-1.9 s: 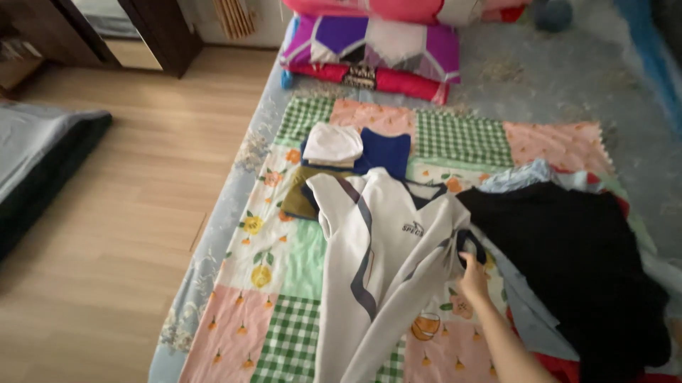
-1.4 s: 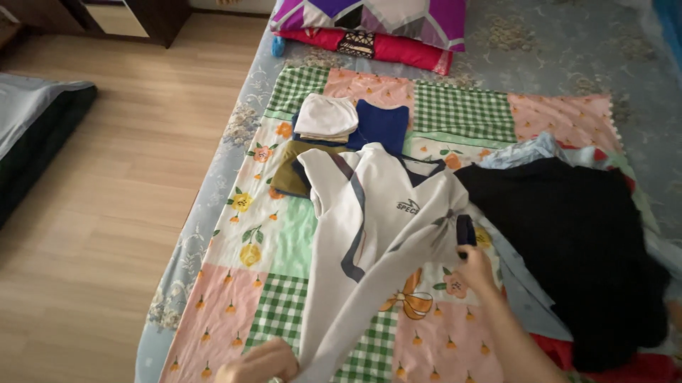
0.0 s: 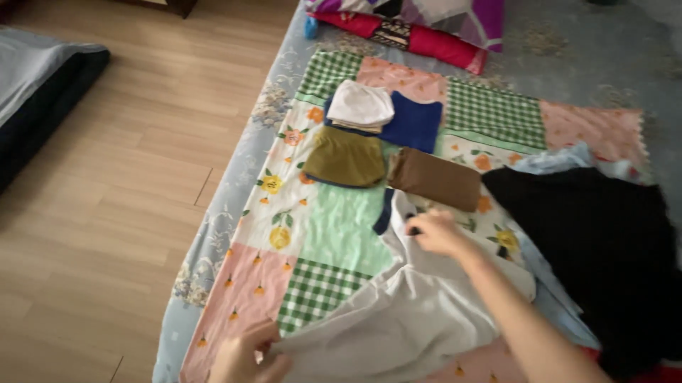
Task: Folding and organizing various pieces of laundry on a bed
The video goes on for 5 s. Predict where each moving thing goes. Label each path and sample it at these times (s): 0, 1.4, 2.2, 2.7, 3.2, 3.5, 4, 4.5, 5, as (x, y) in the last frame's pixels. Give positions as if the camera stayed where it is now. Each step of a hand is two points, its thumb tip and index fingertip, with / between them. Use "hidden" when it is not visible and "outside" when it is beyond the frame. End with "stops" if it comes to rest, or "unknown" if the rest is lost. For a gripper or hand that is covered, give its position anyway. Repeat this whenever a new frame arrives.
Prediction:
white sports shirt with navy trim: (405, 314) (532, 277) (547, 167) (429, 298) (393, 300) (381, 298) (388, 299) (395, 297) (386, 293)
left hand: (278, 360)/(267, 355) (204, 140)/(191, 144) (202, 126)/(221, 107) (276, 306)/(287, 306) (293, 297)/(295, 301) (288, 240)/(280, 234) (301, 224)/(290, 225) (296, 203)/(294, 197) (279, 207)/(276, 208)
right hand: (418, 237)/(408, 235) outside outside outside/(557, 368) (473, 343)/(436, 318) (526, 276)/(536, 273) (541, 273)/(558, 269) (521, 269)/(541, 255) (401, 255)/(404, 240)

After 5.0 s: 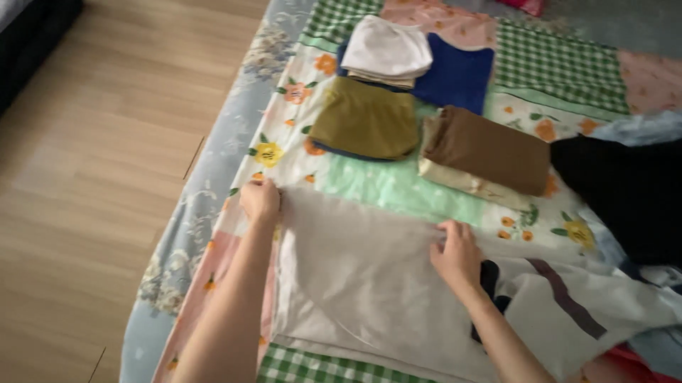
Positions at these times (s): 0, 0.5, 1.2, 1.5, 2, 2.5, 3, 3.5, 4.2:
white sports shirt with navy trim: (410, 293) (415, 294) (422, 302) (410, 295) (429, 296) (419, 295) (425, 295) stops
left hand: (278, 183)/(275, 184) (297, 213)/(281, 186) (370, 233)/(352, 210) (496, 302)/(477, 282) (490, 308)/(477, 319) (496, 302)/(487, 312) (477, 288)/(468, 277) (474, 291)/(465, 278) (545, 322)/(529, 293)
right hand: (430, 246)/(435, 227) (309, 286)/(302, 260) (504, 273)/(502, 260) (638, 286)/(607, 257) (635, 297)/(593, 279) (608, 300)/(597, 285) (608, 304)/(602, 283) (641, 306)/(652, 290) (663, 279)/(672, 294)

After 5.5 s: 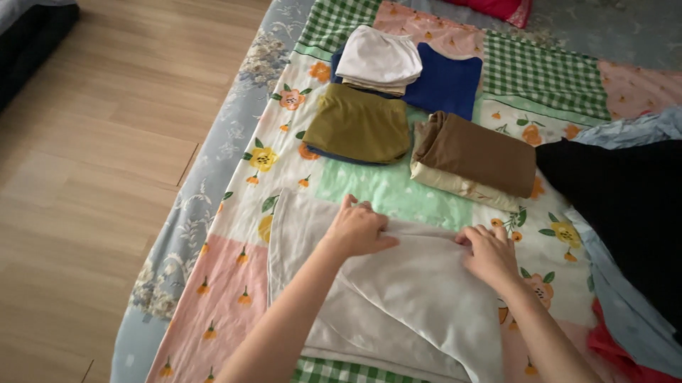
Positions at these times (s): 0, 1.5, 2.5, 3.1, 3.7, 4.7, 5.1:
white sports shirt with navy trim: (389, 298) (371, 284) (372, 281) (437, 296) (414, 303) (433, 286) (429, 289)
left hand: (394, 239)/(382, 227) (340, 250)/(339, 211) (465, 349)/(458, 321) (501, 373)/(481, 317) (394, 363)/(396, 315) (365, 263)/(360, 247) (362, 263)/(347, 262)
right hand: (468, 255)/(459, 242) (409, 267)/(417, 238) (469, 259)/(470, 260) (493, 233)/(498, 229) (386, 228)/(392, 226) (487, 265)/(495, 248) (509, 313)/(490, 329)

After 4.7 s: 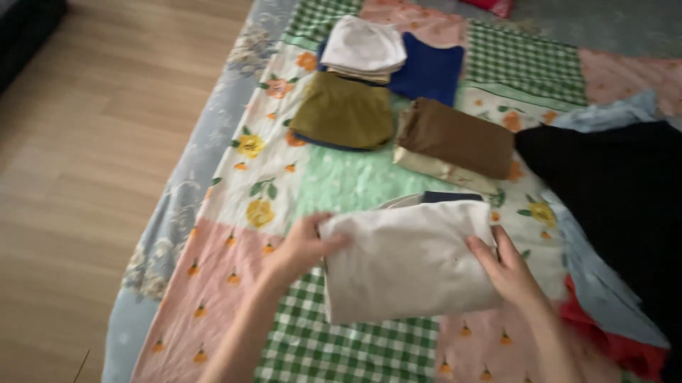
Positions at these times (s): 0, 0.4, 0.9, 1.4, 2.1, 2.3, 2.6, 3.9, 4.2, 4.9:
white sports shirt with navy trim: (410, 261) (409, 266) (409, 268) (409, 268) (407, 265) (408, 265) (406, 264) (411, 255) (434, 241) (476, 124)
left hand: (346, 241)/(343, 227) (345, 243)/(333, 243) (391, 258)/(391, 232) (413, 242)/(411, 218) (353, 253)/(334, 267) (347, 246)/(333, 262) (351, 212)/(339, 210) (368, 250)/(357, 247) (386, 236)/(380, 220) (422, 135)/(408, 116)
right hand: (462, 240)/(471, 226) (484, 287)/(467, 303) (440, 257)/(442, 238) (449, 240)/(449, 223) (462, 305)/(456, 293) (468, 285)/(458, 293) (463, 240)/(477, 232) (468, 281)/(455, 269) (476, 266)/(474, 249) (499, 165)/(503, 147)

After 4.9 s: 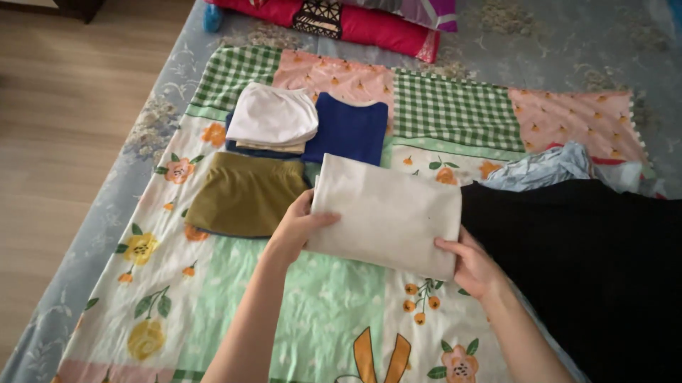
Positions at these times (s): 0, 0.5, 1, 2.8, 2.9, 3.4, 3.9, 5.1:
white sports shirt with navy trim: (386, 216) (382, 218) (372, 229) stops
black pants: (591, 266) (591, 266) (591, 266) outside outside outside hidden hidden
left hand: (340, 218)/(327, 193) (328, 236)/(299, 208) (482, 299)/(485, 284) outside outside unknown
right hand: (434, 239)/(438, 214) (448, 252)/(467, 238) outside unknown

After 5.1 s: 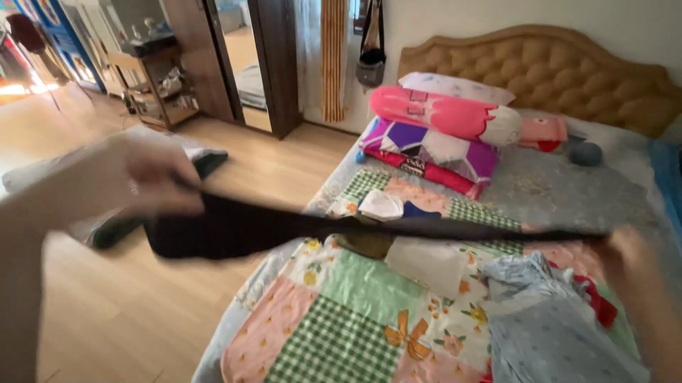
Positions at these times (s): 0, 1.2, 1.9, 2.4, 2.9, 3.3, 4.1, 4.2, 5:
black pants: (341, 227) (415, 356) (407, 370) (414, 342) (428, 353) (404, 314) (392, 308) (391, 306) (423, 344)
left hand: (187, 200)/(196, 184) (377, 294)/(372, 282) outside (436, 318)/(424, 316) (413, 354)/(402, 348) (400, 330)/(419, 342) (355, 286)/(336, 286) (354, 289)/(338, 288) (394, 297)/(388, 301)

